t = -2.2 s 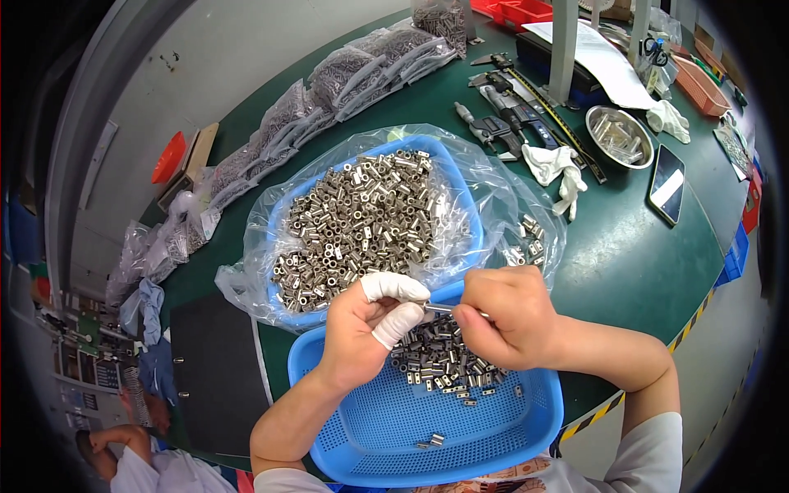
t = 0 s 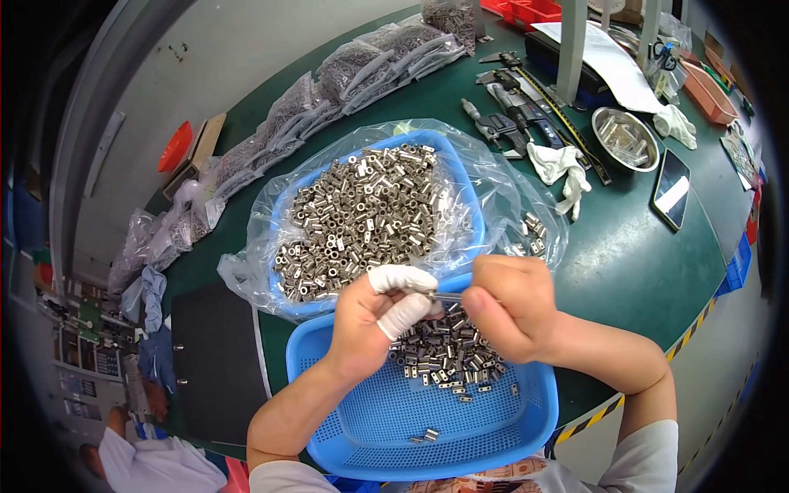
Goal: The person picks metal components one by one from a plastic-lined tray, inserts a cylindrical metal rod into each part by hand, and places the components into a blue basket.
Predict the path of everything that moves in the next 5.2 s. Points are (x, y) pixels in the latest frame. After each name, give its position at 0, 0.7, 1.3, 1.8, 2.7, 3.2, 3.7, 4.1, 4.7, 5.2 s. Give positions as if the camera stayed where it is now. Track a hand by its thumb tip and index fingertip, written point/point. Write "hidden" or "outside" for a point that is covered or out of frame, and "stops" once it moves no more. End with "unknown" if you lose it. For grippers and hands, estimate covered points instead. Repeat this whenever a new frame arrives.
cylindrical metal rod: (451, 296) (464, 301) (447, 299) (438, 309) (439, 301) (440, 302) (437, 301) (472, 303) (463, 304) (447, 295)
left hand: (421, 301)/(426, 282) (354, 255)/(352, 242) (417, 317)/(417, 292) (423, 319)/(421, 300) (406, 312)/(403, 290) (412, 312)/(416, 290) (412, 309)/(417, 287) (436, 309)/(434, 295) (352, 259)/(350, 252) (399, 287)/(413, 271)
right hand: (459, 302)/(483, 307) (478, 297)/(497, 308) (458, 301)/(484, 309) (450, 312)/(476, 314) (456, 302)/(477, 308) (452, 309)/(476, 311) (451, 306)/(475, 311) (483, 301)/(504, 312) (474, 302)/(498, 313) (458, 297)/(481, 308)

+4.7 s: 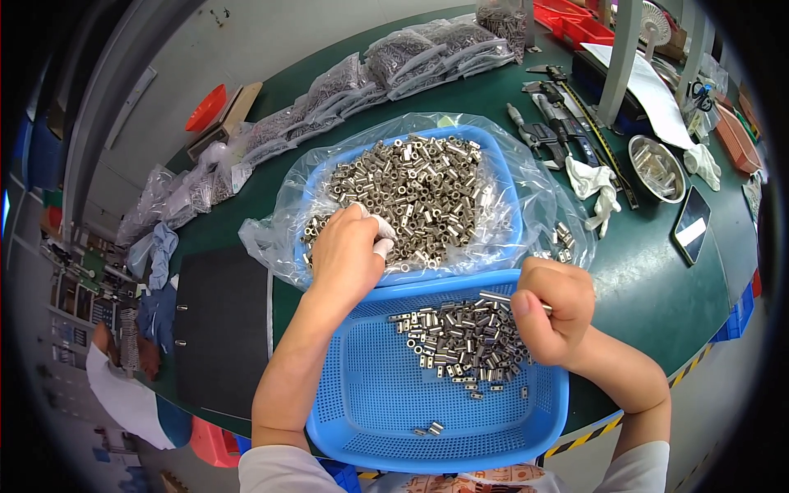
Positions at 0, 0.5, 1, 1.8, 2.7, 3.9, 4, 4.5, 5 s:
cylindrical metal rod: (499, 298) (484, 288) (479, 293) (468, 304) (485, 293) (466, 295) (476, 293) (487, 312) (448, 414)
small metal sleeve components: hidden (451, 278) (456, 288) (421, 316) (455, 285) (448, 292) (455, 289) (474, 315) (486, 261)
left hand: (383, 242)/(382, 234) (437, 273)/(452, 260) (449, 293)/(460, 275) (460, 310)/(469, 287) (444, 291)/(452, 272) (461, 306)/(463, 283) (458, 304)/(457, 280) (479, 323)/(475, 302) (426, 413)/(437, 398)
right hand: (511, 298)/(530, 312) (495, 291)/(514, 305) (492, 295)/(511, 306) (480, 304)/(503, 312) (500, 293)/(518, 308) (480, 301)/(498, 307) (487, 301)/(502, 307) (498, 306)/(505, 319) (453, 421)/(484, 408)

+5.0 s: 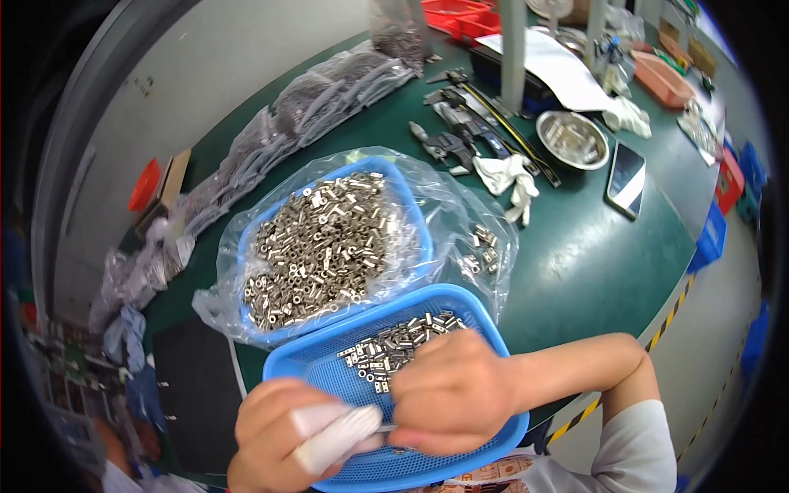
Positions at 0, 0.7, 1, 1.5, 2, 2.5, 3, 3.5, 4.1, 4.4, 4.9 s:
cylindrical metal rod: (387, 428) (381, 447) (404, 384) (395, 259) (430, 274) (398, 270) (395, 292) (397, 303) (396, 300) (392, 312) (393, 306)
small metal sleeve components: (397, 287) (398, 228) hidden hidden hidden hidden hidden hidden hidden hidden hidden
small metal sleeve components: hidden hidden hidden hidden hidden (365, 267) (373, 297) (379, 304) (373, 302) (371, 311) (368, 303)
left hand: (373, 430)/(368, 415) (397, 241)/(398, 223) (338, 288)/(329, 268) (358, 246)/(352, 245) (351, 233)/(351, 239) (352, 268)/(353, 251) (370, 308)/(371, 285) (378, 313)/(377, 295) (373, 312)/(373, 286) (374, 318)/(375, 300) (361, 310)/(371, 292)
right hand: (391, 433)/(421, 417) (397, 455)/(422, 432) (413, 394)/(419, 381) (404, 257)/(405, 254) (426, 250)/(454, 263) (408, 268)/(416, 269) (405, 292)/(415, 290) (406, 302)/(418, 300) (410, 303)/(420, 300) (404, 317)/(416, 314) (403, 311)/(413, 308)

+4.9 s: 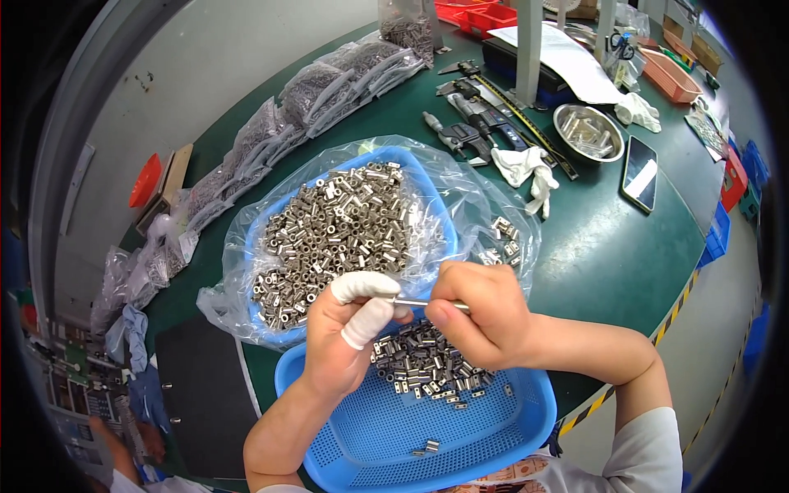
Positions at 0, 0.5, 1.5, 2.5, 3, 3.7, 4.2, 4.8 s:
cylindrical metal rod: (415, 302) (418, 314) (426, 307) (445, 295) (423, 313) (419, 298) (408, 301) (378, 303)
small metal sleeve components: (388, 299) (388, 306) (399, 312) hidden hidden hidden hidden hidden
left hand: (380, 307)/(390, 287) (385, 315)/(381, 295) (403, 327)/(397, 301) (436, 336)/(433, 324) (344, 271)/(331, 268) (378, 301)/(379, 281) (381, 312)/(378, 289) (317, 298)/(331, 277)
right hand: (427, 308)/(437, 304) (436, 313)/(451, 318) (435, 294)/(466, 310) (450, 320)/(466, 312) (445, 311)/(453, 318) (437, 297)/(446, 308) (421, 306)/(438, 308) (394, 320)/(411, 316)

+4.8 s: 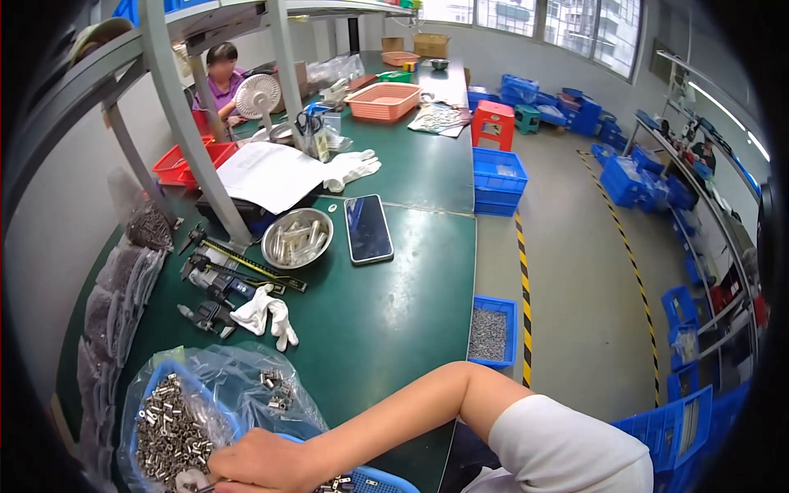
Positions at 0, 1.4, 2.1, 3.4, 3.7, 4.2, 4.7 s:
cylindrical metal rod: (207, 488) (240, 477) (226, 458) (227, 465) (233, 470) (228, 464) (226, 464)
left hand: outside/(189, 480) (239, 490)/(224, 479) (204, 452)/(194, 446) (218, 481)/(210, 465) (226, 481)/(219, 467) (212, 486)/(206, 469) (203, 480)/(201, 468)
right hand: outside/(238, 484) (241, 472)/(262, 467) (229, 454)/(256, 456) (233, 461)/(251, 460) (240, 470)/(258, 466) (229, 458)/(252, 460) (228, 458)/(255, 458)

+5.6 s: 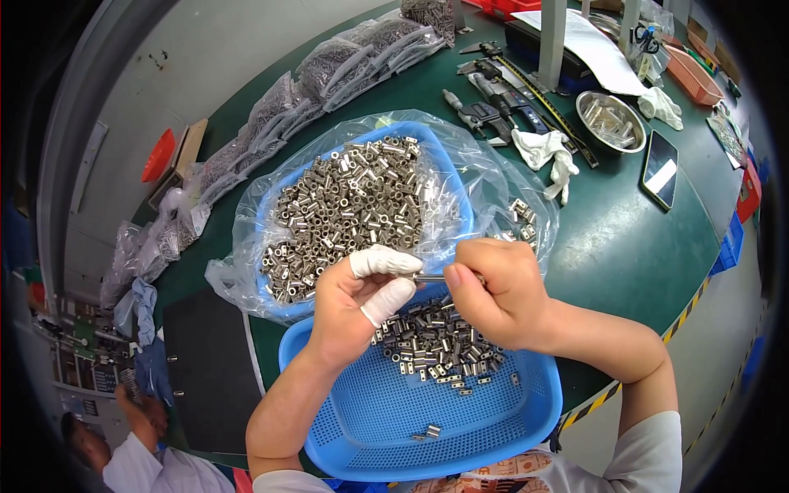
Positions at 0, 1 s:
cylindrical metal rod: (433, 277) (459, 257)
left hand: (408, 288)/(414, 267) (445, 319)/(443, 309)
right hand: (444, 275)/(468, 290) (480, 244)/(494, 277)

